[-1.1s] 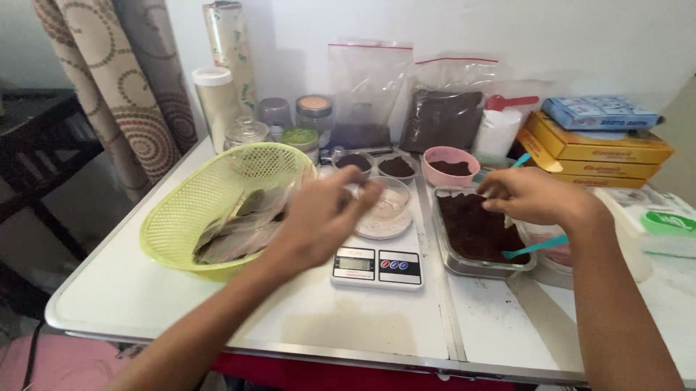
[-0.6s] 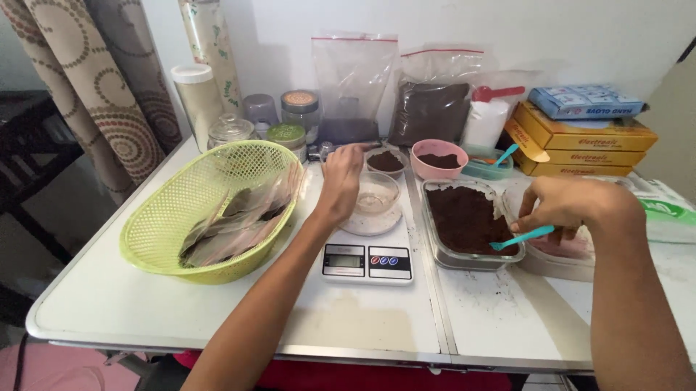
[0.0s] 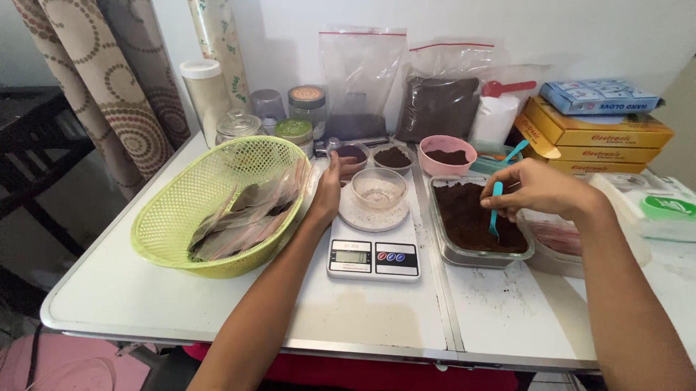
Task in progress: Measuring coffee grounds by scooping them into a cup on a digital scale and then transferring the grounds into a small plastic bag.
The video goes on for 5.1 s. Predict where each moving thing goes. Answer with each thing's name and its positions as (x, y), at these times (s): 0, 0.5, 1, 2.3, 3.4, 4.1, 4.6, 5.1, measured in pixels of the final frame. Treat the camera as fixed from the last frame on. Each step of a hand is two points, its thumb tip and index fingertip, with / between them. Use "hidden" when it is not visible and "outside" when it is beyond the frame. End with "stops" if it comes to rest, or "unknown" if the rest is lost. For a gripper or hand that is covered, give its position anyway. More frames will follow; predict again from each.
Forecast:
teal plastic spoon: (495, 211) (500, 206) (499, 173) (500, 183) (398, 187) (499, 187) (505, 180) (506, 175)
right hand: (480, 206)/(483, 209) (489, 194)/(510, 213) (499, 155)/(507, 180) (501, 170)/(506, 185) (404, 182)/(400, 182) (498, 177)/(498, 190) (506, 166)/(513, 186) (508, 163)/(510, 175)

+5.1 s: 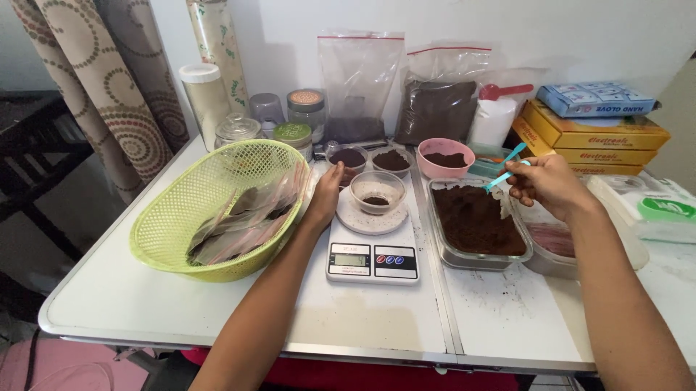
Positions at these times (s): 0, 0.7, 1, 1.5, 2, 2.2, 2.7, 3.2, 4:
teal plastic spoon: (503, 177) (500, 175) (459, 169) (406, 180) (472, 161) (482, 172) (474, 195) (483, 176) (404, 180)
right hand: (505, 165)/(507, 177) (502, 163)/(499, 170) (473, 152)/(475, 161) (413, 181)/(408, 177) (485, 143)/(480, 154) (494, 155)/(490, 166) (475, 177)/(483, 191) (487, 159)/(487, 170) (410, 177)/(407, 179)

